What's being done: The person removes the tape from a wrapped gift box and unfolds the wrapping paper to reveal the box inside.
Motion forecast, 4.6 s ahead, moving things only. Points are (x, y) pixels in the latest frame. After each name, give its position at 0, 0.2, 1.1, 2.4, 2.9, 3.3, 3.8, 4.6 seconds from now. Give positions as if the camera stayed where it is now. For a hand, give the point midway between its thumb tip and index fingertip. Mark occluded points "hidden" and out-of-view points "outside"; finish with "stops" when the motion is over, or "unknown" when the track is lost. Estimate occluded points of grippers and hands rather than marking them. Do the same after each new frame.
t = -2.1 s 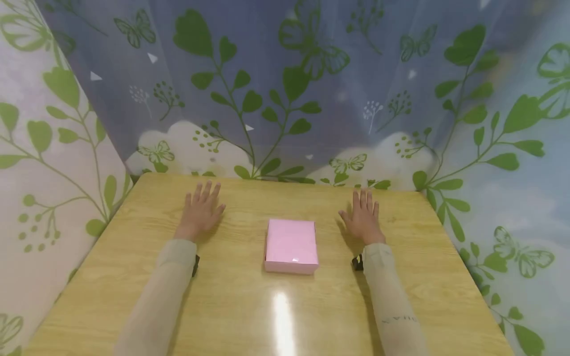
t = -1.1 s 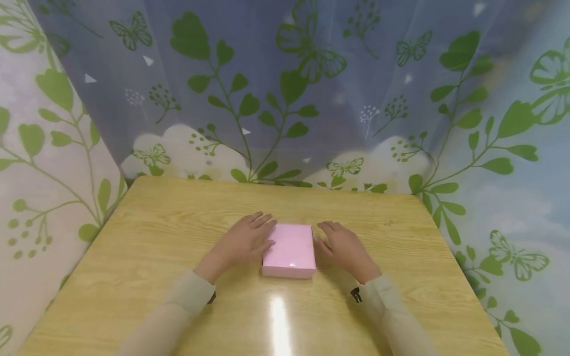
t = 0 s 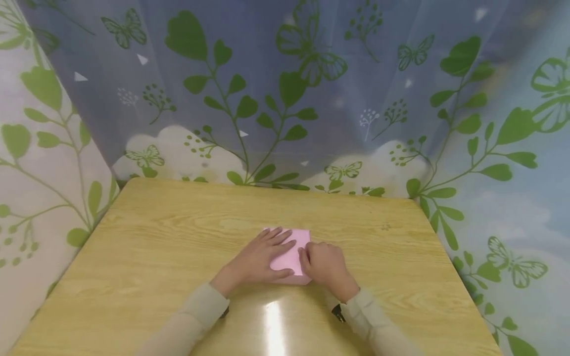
right hand: (305, 252) (307, 251) (308, 249) (310, 249) (314, 248) (316, 249) (316, 250) (327, 250)

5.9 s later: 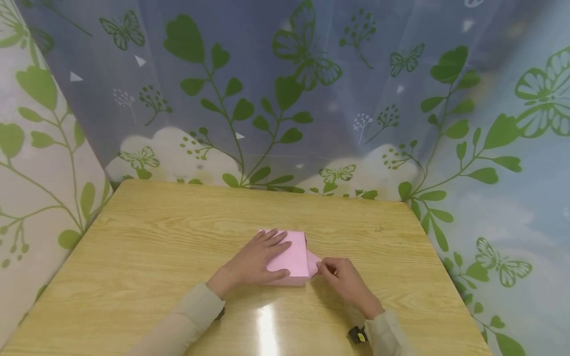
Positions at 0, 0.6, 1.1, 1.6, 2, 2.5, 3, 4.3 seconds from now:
left hand: (290, 252) (286, 242) (281, 249) (284, 268) (284, 272) (289, 268) stops
right hand: (316, 265) (297, 273) (304, 265) (302, 258) (303, 255) (303, 248) (306, 251) (300, 251)

